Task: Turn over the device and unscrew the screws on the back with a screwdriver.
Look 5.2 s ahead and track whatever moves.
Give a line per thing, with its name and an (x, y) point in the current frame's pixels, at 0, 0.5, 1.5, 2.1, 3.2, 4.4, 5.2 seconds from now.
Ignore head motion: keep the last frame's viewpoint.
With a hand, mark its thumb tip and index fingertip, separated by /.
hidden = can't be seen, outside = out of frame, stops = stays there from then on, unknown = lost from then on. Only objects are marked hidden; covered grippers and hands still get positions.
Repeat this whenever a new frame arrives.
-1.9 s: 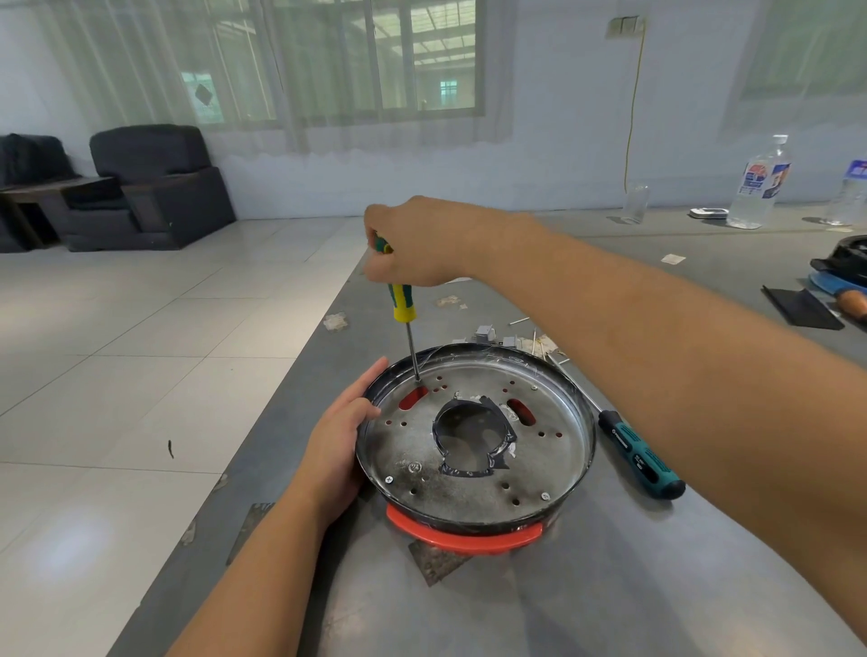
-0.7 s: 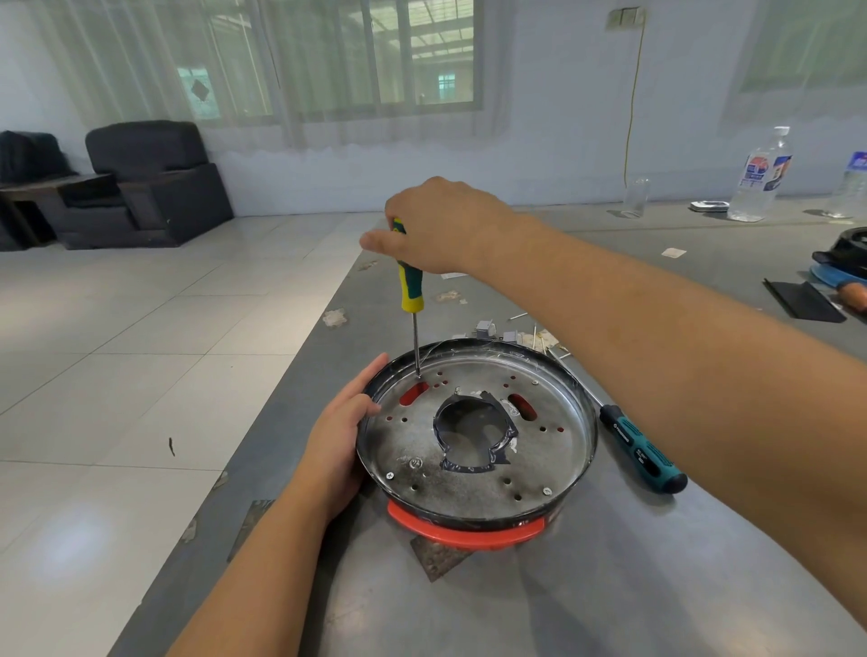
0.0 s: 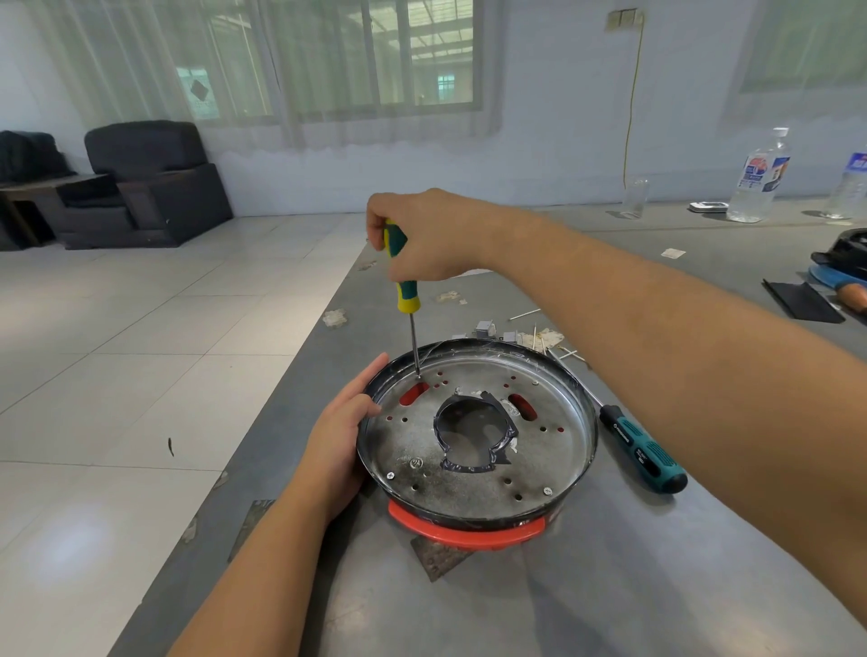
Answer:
green and yellow screwdriver: (408, 298) (408, 298) (458, 293) (471, 296) (487, 300) (449, 283) (486, 338)
small metal screw: (419, 378) (419, 378) (419, 378) (424, 369) hidden hidden (469, 358)
left hand: (377, 418)/(393, 362) (377, 418)/(393, 363) (392, 380)/(412, 361) (421, 368)/(416, 370) (419, 369)/(410, 367) (438, 337)/(443, 340) (458, 354)/(467, 360)
right hand: (395, 266)/(380, 243) (391, 265)/(384, 243) (454, 262)/(466, 238) (476, 265)/(486, 245) (502, 260)/(513, 241) (432, 297)/(421, 301) (464, 348)/(469, 349)

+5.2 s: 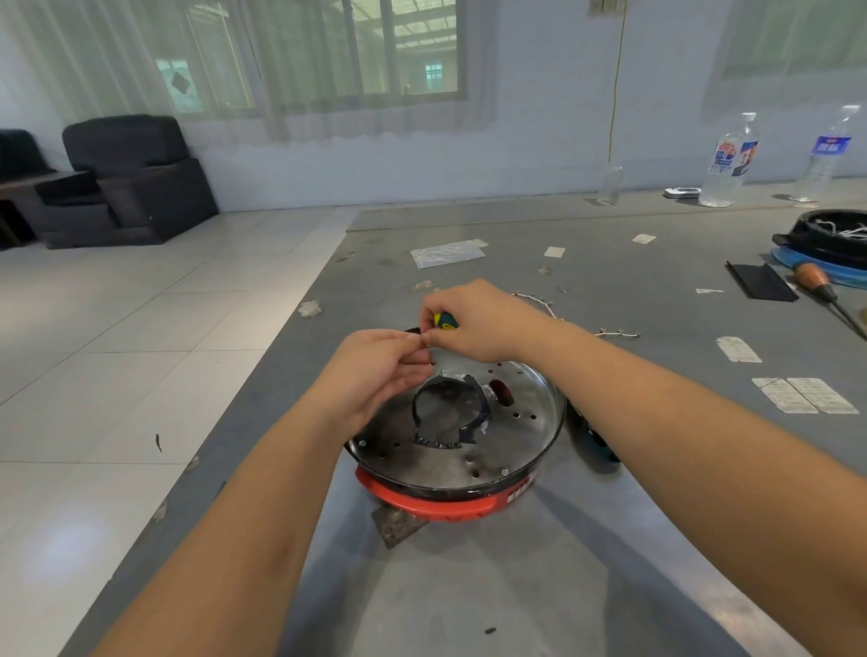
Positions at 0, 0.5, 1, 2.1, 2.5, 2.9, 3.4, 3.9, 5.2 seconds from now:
green and yellow screwdriver: (444, 321) (579, 307) (623, 332) (529, 294) (505, 312) (504, 316) (553, 279) (549, 279) (538, 286)
left hand: (419, 338)/(428, 343) (368, 357)/(386, 345) (361, 380)/(379, 355) (532, 360)/(523, 350) (477, 375)/(490, 365) (489, 383)/(488, 362) (487, 409)/(487, 375) (504, 436)/(500, 382) (521, 403)/(505, 360)
right hand: (423, 332)/(428, 332) (565, 319)/(565, 323) (613, 341)/(613, 346) (518, 252)/(516, 234) (494, 284)/(516, 239) (494, 312)/(520, 251) (542, 270)/(568, 197) (543, 263)/(559, 192) (498, 210)/(546, 224)

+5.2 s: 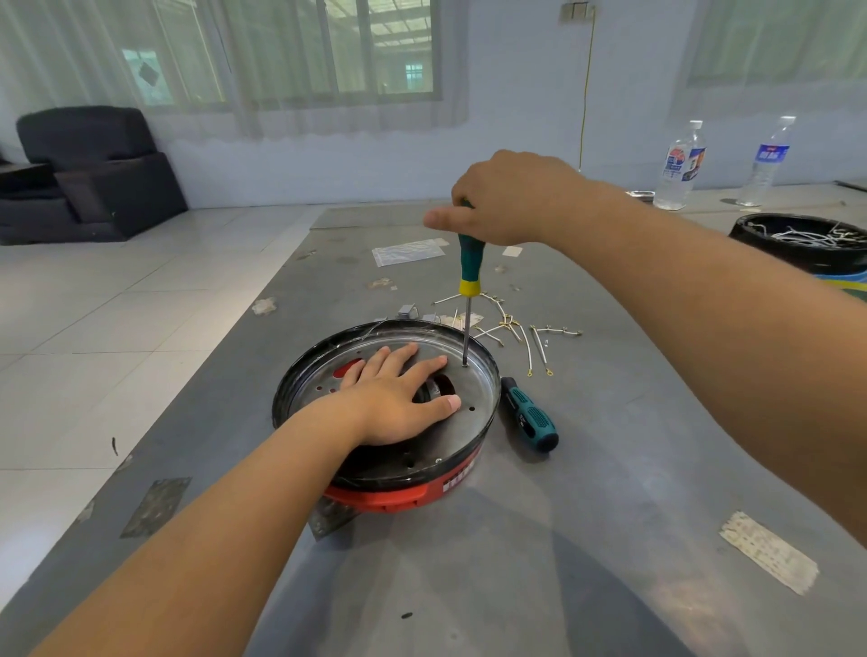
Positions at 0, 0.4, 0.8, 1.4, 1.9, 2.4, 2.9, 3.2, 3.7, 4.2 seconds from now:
green and yellow screwdriver: (470, 282) (469, 281) (464, 280) (458, 280) (466, 280) (465, 279) (464, 279) (463, 281) (471, 278) (471, 261)
small metal screw: (465, 364) (465, 364) (465, 364) (465, 364) (465, 364) (465, 364) (464, 361) (464, 359) (465, 356) (455, 343)
left hand: (455, 396)/(446, 355) (455, 396)/(446, 355) (456, 396)/(445, 354) (455, 396)/(445, 353) (456, 396)/(445, 354) (470, 376)/(445, 358) (470, 359)/(466, 349) (470, 355)/(465, 349) (467, 350)/(465, 347) (455, 342)/(451, 340)
right hand: (428, 207)/(478, 222) (424, 207)/(468, 223) (415, 209)/(456, 225) (422, 225)/(446, 223) (447, 230)/(434, 228) (441, 222)/(443, 228) (423, 208)/(433, 214) (436, 222)/(438, 226) (438, 236)/(441, 216) (459, 221)/(456, 187)

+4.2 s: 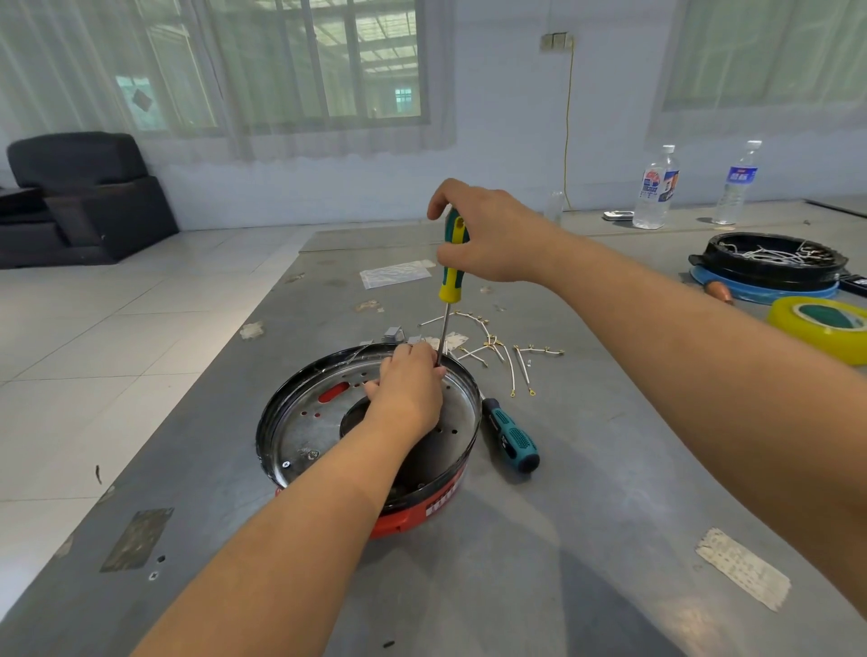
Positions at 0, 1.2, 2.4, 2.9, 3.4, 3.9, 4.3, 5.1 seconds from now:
green and yellow screwdriver: (451, 287) (424, 328) (545, 349) (540, 346) (533, 342) (545, 336) (511, 328) (441, 335)
small metal screw: (439, 366) (400, 349) hidden hidden hidden hidden hidden hidden
left hand: (439, 365)/(435, 363) (398, 341)/(404, 344) (435, 411)/(431, 378) (435, 411)/(431, 378) (436, 411)/(432, 378) (437, 411)/(432, 377) (447, 379)/(448, 363) (410, 431)/(411, 375)
right hand: (438, 249)/(435, 218) (404, 349)/(405, 341) (540, 369)/(547, 365) (528, 368)/(537, 362) (531, 361)/(540, 359) (538, 360)/(547, 356) (464, 259)/(479, 271) (424, 323)/(453, 270)

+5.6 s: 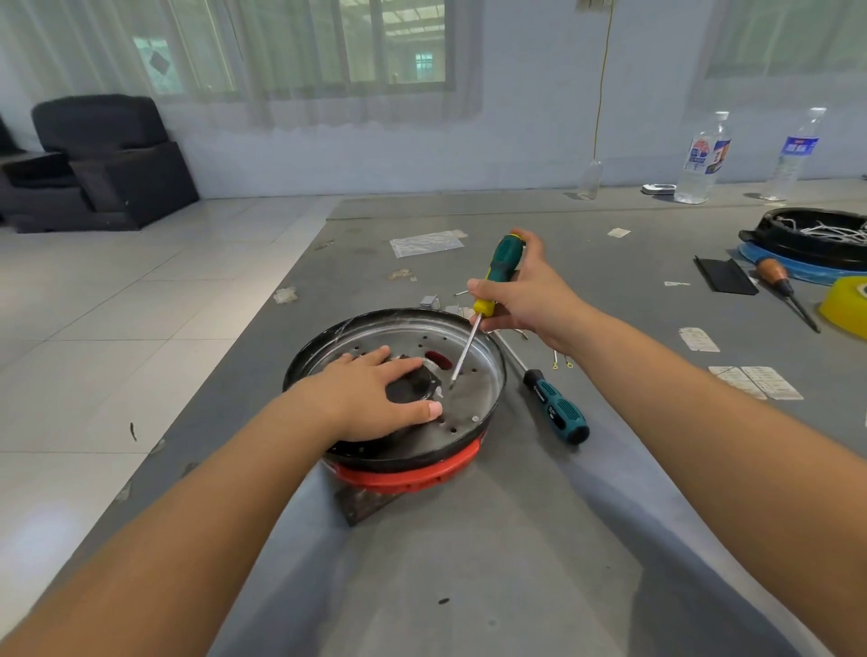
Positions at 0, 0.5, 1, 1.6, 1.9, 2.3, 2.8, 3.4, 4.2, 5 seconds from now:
round red and black cooker base with metal plate: (396, 397) (381, 399) (364, 401) stops
green and yellow screwdriver: (486, 302) (477, 299) (475, 281) (473, 274) (463, 270) (448, 280) (446, 280) (444, 282) (448, 278) (451, 278)
small metal screw: (475, 417) (475, 417) (475, 417) (475, 417) (475, 417) (475, 417) (475, 417) (448, 362) stops
left hand: (443, 405)/(422, 356) (443, 428)/(447, 371) (448, 397)/(426, 357) (447, 393)/(423, 353) (446, 394)/(422, 354) (447, 395)/(421, 354) (457, 372)/(434, 345) (440, 362)/(448, 352) stops
right hand: (467, 287)/(504, 229) (459, 281)/(491, 221) (458, 262)/(487, 204) (456, 252)/(487, 189) (445, 252)/(471, 182) (426, 247)/(436, 204) (417, 210)/(441, 207) (410, 223)/(423, 218) (409, 207)/(440, 211) (417, 204)/(457, 199)

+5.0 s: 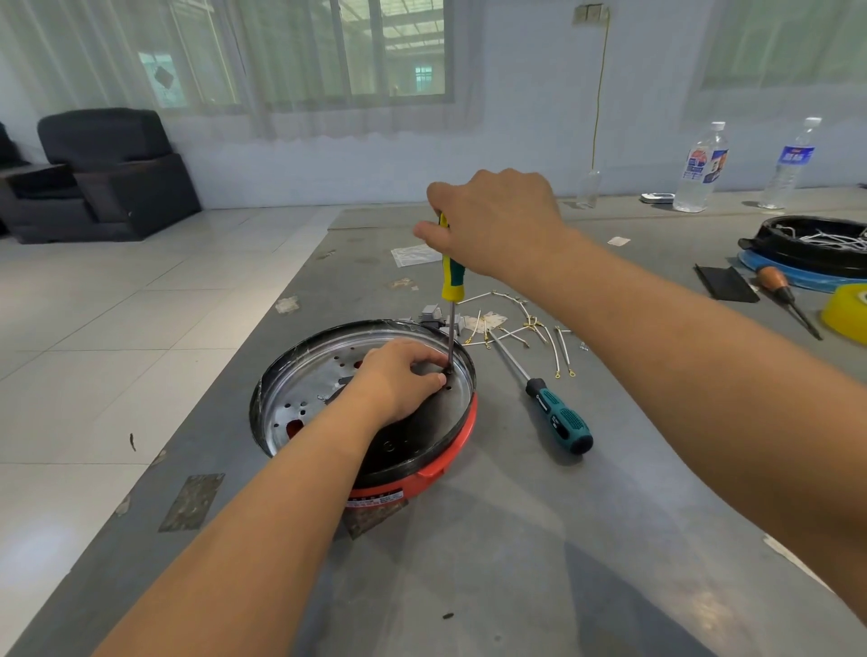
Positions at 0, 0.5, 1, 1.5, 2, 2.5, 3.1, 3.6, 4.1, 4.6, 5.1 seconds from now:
green and yellow screwdriver: (452, 287) (447, 286) (445, 289) (446, 288) (449, 287) (450, 286) (454, 285) (453, 284) (453, 280) (464, 264) (501, 253)
left hand: (442, 370)/(450, 355) (441, 370)/(450, 356) (441, 371)/(450, 355) (440, 372)/(449, 356) (442, 372)/(450, 357) (441, 371)/(451, 356) (443, 369)/(453, 356) (445, 369)/(447, 367) (455, 365)/(441, 371) (448, 349)/(435, 358) (441, 342)/(435, 355)
right hand: (419, 214)/(458, 209) (411, 222)/(434, 226) (424, 234)/(417, 233) (425, 229)/(430, 218) (433, 232)/(435, 224) (437, 235)/(434, 221) (428, 234)/(434, 203) (437, 243)/(426, 200) (441, 246)/(429, 199) (459, 220)/(453, 172) (474, 199)/(456, 174)

